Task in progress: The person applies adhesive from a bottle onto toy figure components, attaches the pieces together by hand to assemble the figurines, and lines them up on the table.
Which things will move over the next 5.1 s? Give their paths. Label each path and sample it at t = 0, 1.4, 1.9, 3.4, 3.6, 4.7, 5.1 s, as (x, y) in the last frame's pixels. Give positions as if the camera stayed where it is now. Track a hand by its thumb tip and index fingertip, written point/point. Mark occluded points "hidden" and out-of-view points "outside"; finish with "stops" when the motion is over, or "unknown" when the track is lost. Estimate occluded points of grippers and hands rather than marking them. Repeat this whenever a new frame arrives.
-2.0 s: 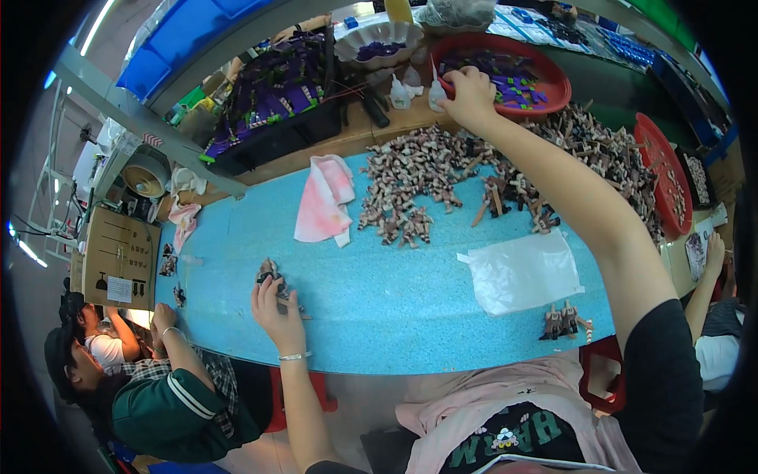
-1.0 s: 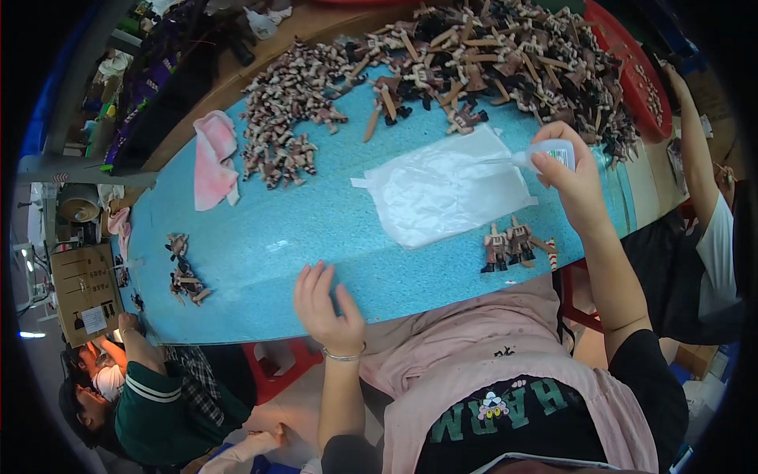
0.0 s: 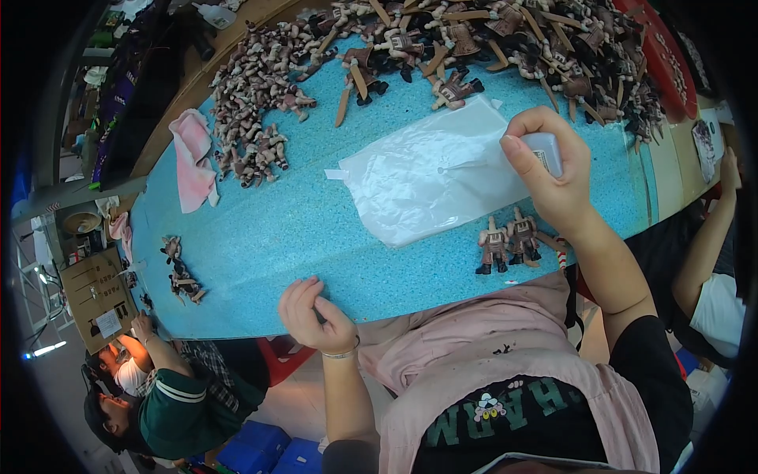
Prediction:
small white glue bottle: (537, 155) outside outside stops
pile of small toy limbs: (261, 100) (261, 100) (261, 100) (261, 100) (261, 100) (232, 135) (223, 109)
left hand: (317, 298)/(318, 284) (333, 292)/(332, 282) (337, 292)/(337, 282) (344, 215)/(338, 193) (336, 156)/(332, 135) (282, 91)/(276, 65) (354, 45)/(357, 19)
right hand: (502, 145)/(509, 141) outside outside (579, 184)/(578, 178) (595, 185)/(591, 182) (588, 168)/(584, 165) (587, 168)/(583, 164)

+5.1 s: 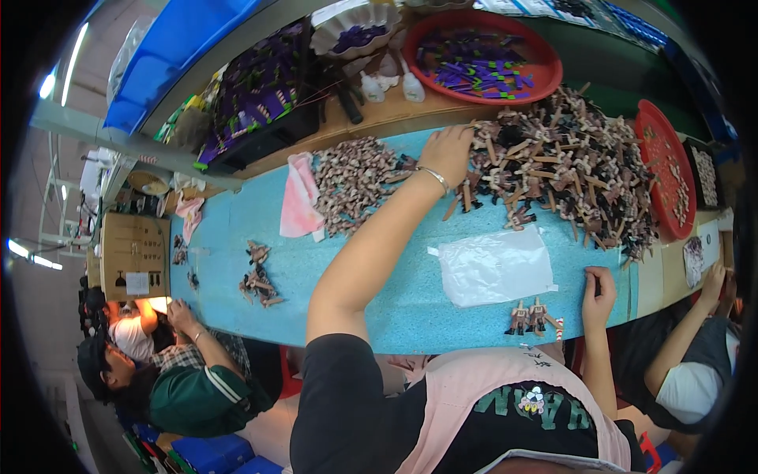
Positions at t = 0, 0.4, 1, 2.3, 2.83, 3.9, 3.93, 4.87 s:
large pile of brown toy figure bodies: (563, 164) (563, 164) (566, 182) (554, 187) (561, 185) (550, 163) (549, 162) (538, 179)
left hand: (461, 155)/(468, 136) (449, 160)/(457, 142) (615, 120)/(610, 117) (603, 163)/(609, 154) (620, 184)/(621, 168) (608, 243)/(634, 223) (608, 245)/(635, 223) (503, 231)/(537, 199)
right hand: (591, 275)/(589, 272) (606, 279)/(609, 273) (634, 229)/(649, 226) (602, 205)/(623, 191) (633, 170)/(640, 158) (615, 178)/(616, 161) (615, 176)/(615, 158) (598, 175)/(607, 155)

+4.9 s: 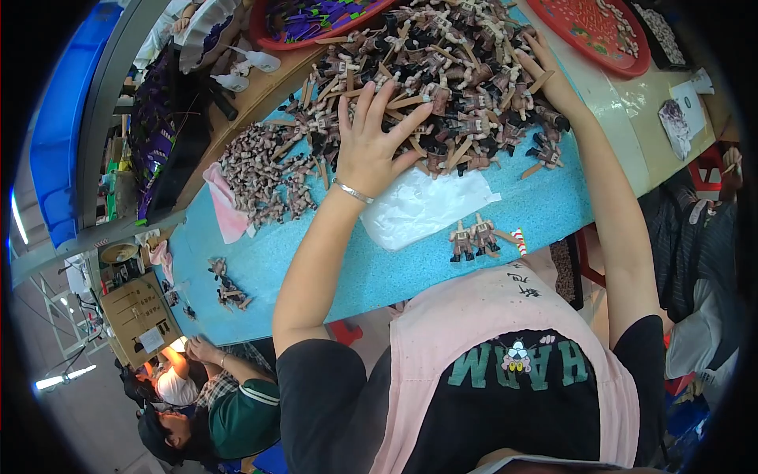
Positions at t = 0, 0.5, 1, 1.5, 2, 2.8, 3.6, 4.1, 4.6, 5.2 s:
large pile of brown toy figure bodies: (432, 85) (412, 94) (412, 94) (412, 94) (412, 94) (422, 82) (417, 98) (410, 102) (410, 106) (415, 103)
left hand: (416, 155)/(432, 109) (333, 315)/(329, 309) (431, 297)/(436, 296) (405, 292)/(409, 290) (377, 309)/(382, 306) (420, 205)/(418, 165) (399, 135)/(431, 112) (379, 236)/(381, 216) (401, 264)/(398, 226) (398, 265)/(396, 227)
right hand: (515, 54)/(523, 30) (606, 114)/(601, 98) (596, 106)/(593, 101) (593, 116)/(593, 106) (606, 150)/(600, 136) (541, 99)/(547, 80) (523, 123)/(553, 94) (481, 186)/(465, 169) (470, 144)/(454, 135) (486, 115)/(470, 99)

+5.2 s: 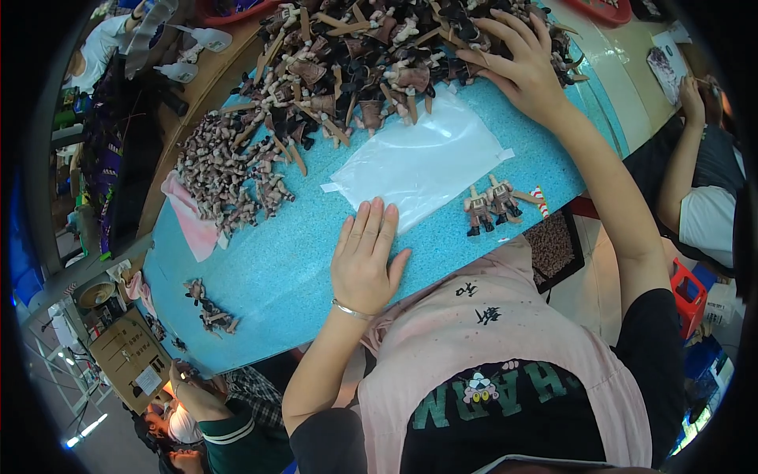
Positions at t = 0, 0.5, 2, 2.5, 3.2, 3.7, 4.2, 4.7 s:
white plastic sheet: (417, 158) (417, 158) (411, 153) (410, 152) (414, 170) (403, 186) (375, 210) (378, 216)
left hand: (400, 252)/(392, 207) (406, 250)/(393, 205) (386, 216)/(381, 210) (381, 214)/(376, 205) (372, 235)/(374, 223) (374, 251)/(373, 238) (343, 266)/(343, 255) (351, 268)/(349, 253)
right hand: (481, 64)/(463, 45) (508, 143)/(502, 128) (502, 167)/(499, 155) (499, 156)/(495, 145) (507, 186)/(502, 173) (505, 193)/(488, 178) (471, 199)/(455, 190) (354, 171)/(364, 162)

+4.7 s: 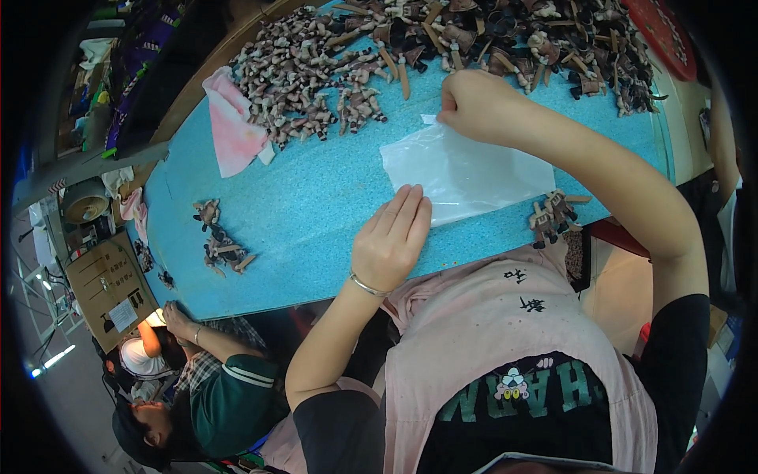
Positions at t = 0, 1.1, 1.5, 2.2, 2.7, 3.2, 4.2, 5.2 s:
pair of brown toy figures: (552, 218) (552, 218) (552, 218) (552, 218) (552, 218) (552, 218) (552, 218) (552, 203)
small piece of white tape: (430, 118) (432, 115) (424, 101) (380, 149) stops
small piece of white tape: hidden hidden (598, 148) (598, 148) (598, 148) (598, 148) (592, 145) (577, 167)
left hand: (419, 218)/(423, 201) (423, 217)/(425, 201) (421, 215)/(424, 201) (430, 219)/(428, 203) (437, 224)/(425, 198) (383, 186)/(371, 153) (361, 249)/(363, 232) (570, 248)/(577, 197)
right hand: (449, 117)/(460, 112) (455, 110)/(458, 107) (450, 100)/(454, 99) (403, 139)/(409, 137) (387, 145)/(395, 124) (508, 74)/(538, 76) (585, 144)/(595, 140) (575, 165)/(585, 162)

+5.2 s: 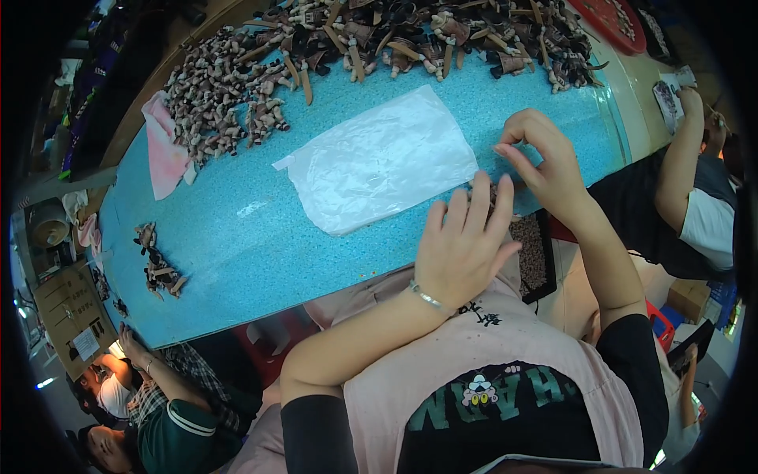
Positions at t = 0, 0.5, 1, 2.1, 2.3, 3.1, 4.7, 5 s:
pair of brown toy figures: (483, 198) (487, 206) (474, 214) (473, 208) (472, 208) (477, 206) stops
small piece of white tape: (497, 148) (478, 166) (466, 176) (476, 171) stops
left hand: (509, 243)/(506, 184) (495, 239)/(497, 200) (479, 248)/(482, 206) (473, 242)/(482, 199) (471, 241)/(484, 201) (475, 241)/(486, 199) (482, 240)/(489, 196) (482, 238)/(487, 195)
right hand: (500, 150)/(511, 145) (480, 166)/(488, 157) (473, 183)/(475, 169) (492, 121)/(477, 109) (504, 66)/(500, 54) (497, 54)/(496, 53) (465, 106)/(438, 92) (476, 106)/(436, 89)

